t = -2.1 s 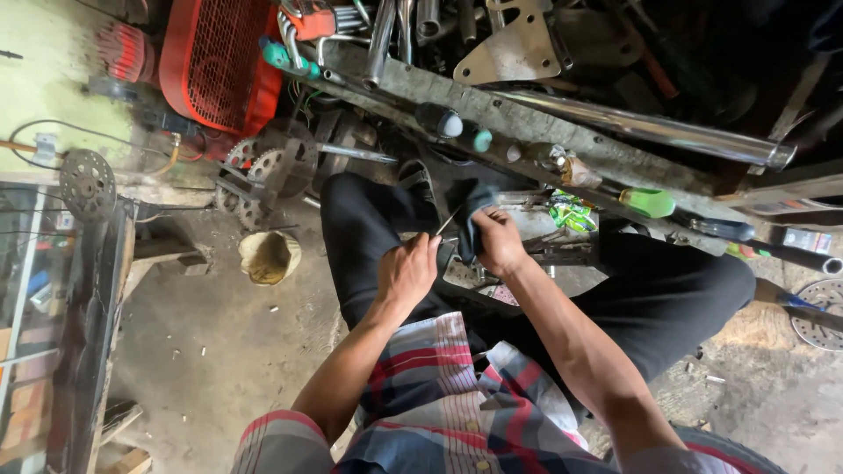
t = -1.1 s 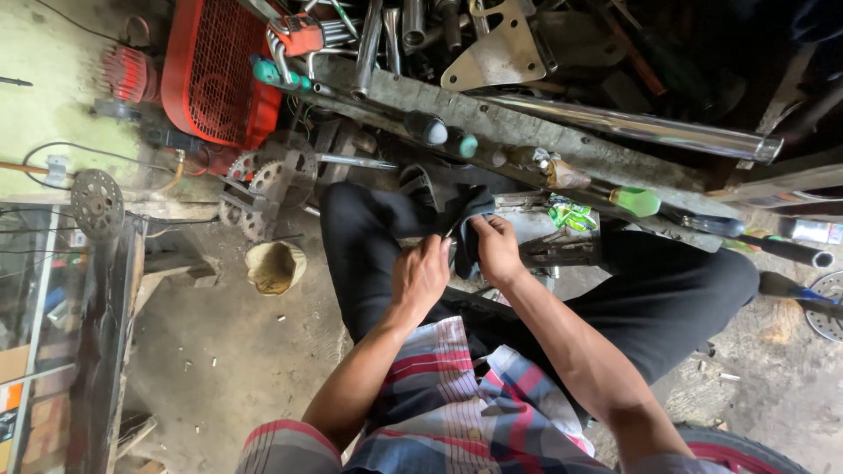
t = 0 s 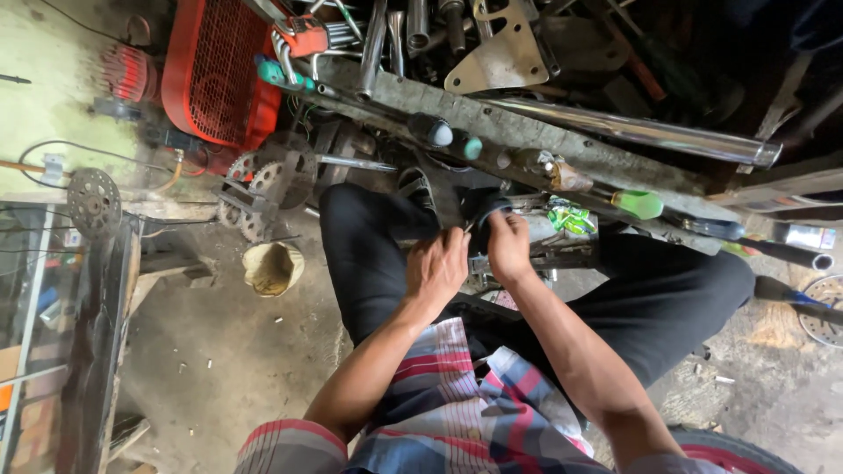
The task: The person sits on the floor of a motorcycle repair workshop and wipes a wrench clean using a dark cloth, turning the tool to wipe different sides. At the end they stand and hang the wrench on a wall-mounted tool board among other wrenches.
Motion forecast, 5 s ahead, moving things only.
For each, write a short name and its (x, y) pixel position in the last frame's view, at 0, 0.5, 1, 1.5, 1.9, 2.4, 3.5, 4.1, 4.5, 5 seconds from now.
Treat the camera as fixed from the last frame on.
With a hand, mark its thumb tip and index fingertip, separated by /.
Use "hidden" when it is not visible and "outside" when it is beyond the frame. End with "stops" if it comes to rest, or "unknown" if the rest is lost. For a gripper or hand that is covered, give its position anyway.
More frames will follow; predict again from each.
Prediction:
silver combination wrench: (468, 229) (479, 231) (481, 233) (456, 228) (456, 225) (456, 215) (457, 223) (463, 224) (458, 215) (457, 214)
dark cloth: (485, 215) (498, 202) (501, 196) (490, 210) (488, 205) (480, 215) (469, 229) (478, 217) (464, 212) (472, 208)
left hand: (466, 236)/(456, 246) (473, 249)/(469, 252) (475, 267)/(467, 271) (434, 239)/(433, 257) (440, 245)/(441, 265) (448, 243)/(449, 250) (451, 253)/(446, 257) (453, 254)/(456, 259) (446, 245)/(451, 257) (455, 248)/(449, 261)
right hand: (493, 207)/(483, 221) (504, 199)/(492, 209) (505, 192)/(494, 199) (494, 196)/(492, 195) (491, 196)/(484, 190) (490, 200)/(470, 203) (467, 218)/(459, 224) (480, 204)/(470, 201) (463, 218)/(461, 216) (461, 224)/(456, 229)

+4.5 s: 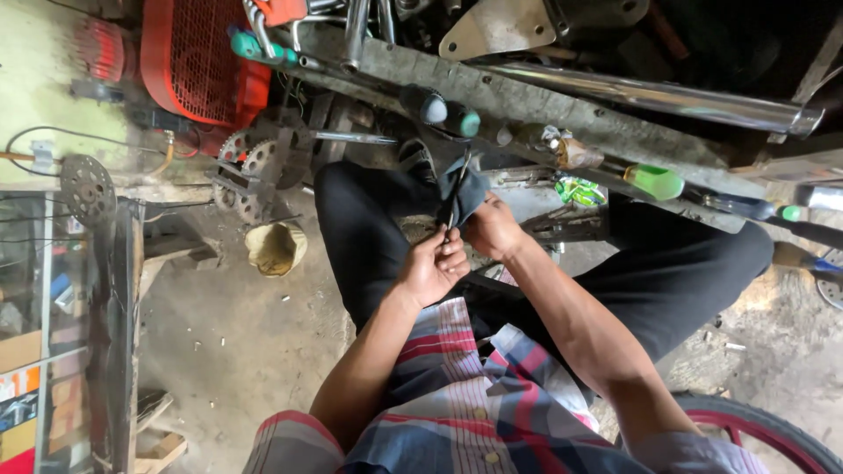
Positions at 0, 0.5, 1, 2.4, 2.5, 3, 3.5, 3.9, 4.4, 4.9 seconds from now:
silver combination wrench: (456, 195) (454, 194) (459, 195) (417, 210) (417, 210) (397, 194) (449, 213) (464, 208) (463, 204) (449, 214)
dark cloth: (462, 191) (471, 186) (467, 194) (445, 231) (443, 236) (496, 216) (489, 228) (466, 242) (504, 227) (480, 232)
left hand: (444, 227)/(450, 239) (455, 229)/(449, 243) (459, 230)/(461, 234) (410, 193)/(416, 198) (408, 194)/(415, 200) (378, 180)/(389, 180) (445, 200)/(449, 210) (454, 195)/(462, 200) (452, 193)/(464, 192) (440, 203)/(446, 202)
right hand: (461, 197)/(459, 196) (459, 204)/(454, 209) (463, 197)/(453, 201) (449, 228)/(444, 229) (452, 237)/(444, 226) (512, 215)/(502, 219) (488, 239)/(492, 230) (480, 246)/(482, 244) (507, 243)/(506, 234) (488, 232)/(487, 220)

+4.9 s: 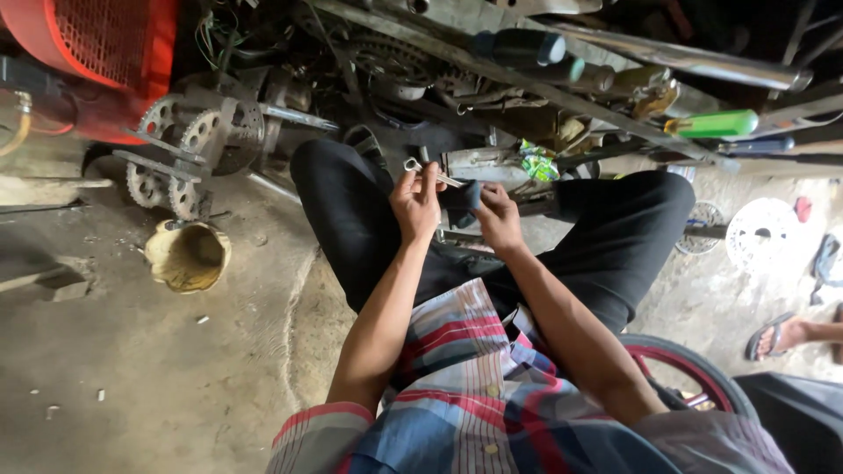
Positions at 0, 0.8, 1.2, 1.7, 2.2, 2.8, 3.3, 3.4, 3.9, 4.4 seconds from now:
dark cloth: (462, 200) (483, 183) (466, 199) (473, 199) (489, 179) (477, 203) (492, 200) (490, 198) (470, 214) (462, 210)
left hand: (434, 166)/(435, 166) (409, 157)/(416, 161) (427, 162)/(429, 171) (420, 160)/(428, 159) (420, 154)/(429, 148) (443, 163)/(451, 156) (427, 158)/(437, 154) (430, 157)/(442, 158) (441, 162)/(450, 160) (436, 160)/(446, 154)
right hand: (472, 199)/(469, 188) (502, 180)/(500, 171) (484, 206)/(478, 196) (487, 204)/(488, 186) (515, 189)/(510, 180) (486, 202)/(484, 192) (501, 193)/(501, 190) (501, 190)/(498, 190) (477, 214)/(477, 206) (475, 213)/(479, 194)

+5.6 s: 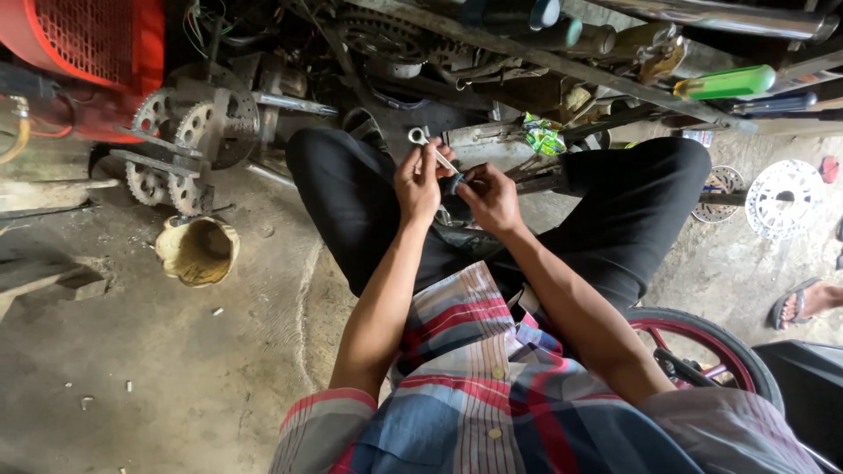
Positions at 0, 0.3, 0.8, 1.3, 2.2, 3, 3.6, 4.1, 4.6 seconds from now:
silver combination wrench: (441, 158) (442, 158) (435, 157) (445, 162) (416, 157) (426, 176) (430, 178) (417, 178) (419, 176)
dark cloth: (456, 194) (459, 195) (462, 195) (459, 196) (453, 199) (451, 211) stops
left hand: (429, 147)/(439, 139) (431, 150)/(442, 143) (420, 148)/(429, 140) (435, 150)/(445, 142) (407, 146)/(416, 140) (410, 155)/(419, 171) (416, 155)/(425, 172) (397, 155)/(405, 172) (400, 152)/(411, 168)
right hand: (459, 187)/(467, 180) (468, 181)/(478, 176) (478, 181)/(480, 178) (470, 189)/(467, 179) (460, 193)/(460, 179) (455, 204)/(445, 210) (456, 208)/(447, 199) (461, 206)/(456, 200) (456, 202)/(449, 194)

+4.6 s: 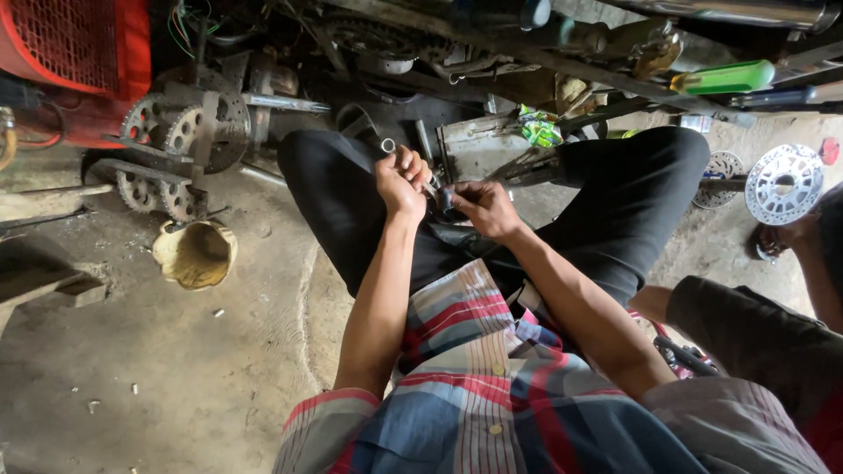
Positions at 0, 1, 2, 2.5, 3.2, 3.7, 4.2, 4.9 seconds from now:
silver combination wrench: (412, 174) (423, 166) (431, 163) (429, 162) (445, 171) (441, 158) (435, 155) (425, 153)
left hand: (392, 150)/(403, 166) (403, 145)/(415, 151) (420, 143)/(433, 151) (420, 144)/(434, 154) (444, 152)/(455, 163) (437, 153)/(444, 143) (428, 150)/(432, 140) (416, 145)/(418, 136)
right hand: (451, 198)/(443, 191) (464, 193)/(455, 188) (475, 191)/(463, 182) (470, 186)/(467, 182) (471, 192)/(460, 201) (485, 184)/(465, 184) (481, 184)/(473, 186) (459, 178)/(455, 172)

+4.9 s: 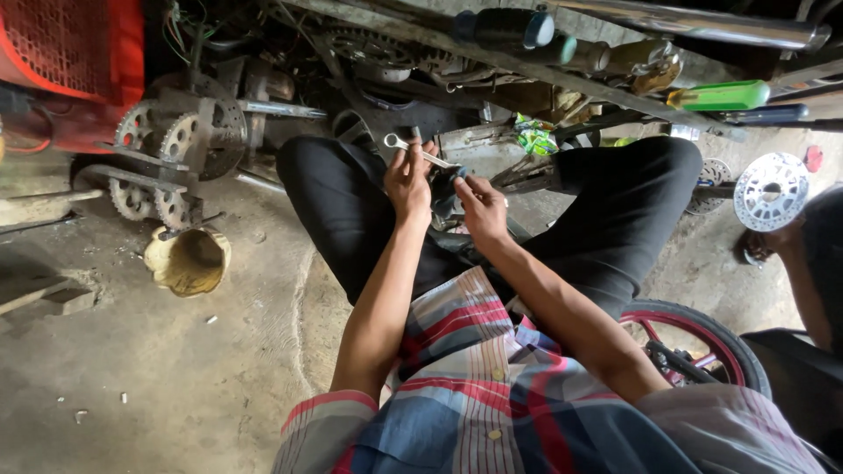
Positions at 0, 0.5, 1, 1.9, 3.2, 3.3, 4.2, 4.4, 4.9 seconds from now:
silver combination wrench: (425, 155) (435, 160) (456, 161) (393, 145) (431, 154) (429, 153) (435, 153) (423, 151) (434, 138)
dark cloth: (450, 190) (450, 179) (463, 176) (456, 187) (457, 176) (457, 176) (456, 179) (448, 185) (457, 179)
left hand: (417, 148)/(419, 138) (436, 154)/(437, 144) (455, 159)/(460, 146) (390, 136)/(387, 132) (437, 148)/(430, 155) (435, 147)/(427, 155) (439, 145)/(429, 155) (426, 144)/(418, 151) (439, 148)/(438, 136)
right hand: (459, 182)/(455, 175) (449, 179)/(445, 173) (459, 176)/(460, 177) (492, 169)/(483, 175) (454, 175)/(463, 171) (459, 173)/(466, 175) (454, 183)/(465, 174) (448, 190)/(461, 178) (461, 177)/(477, 172)

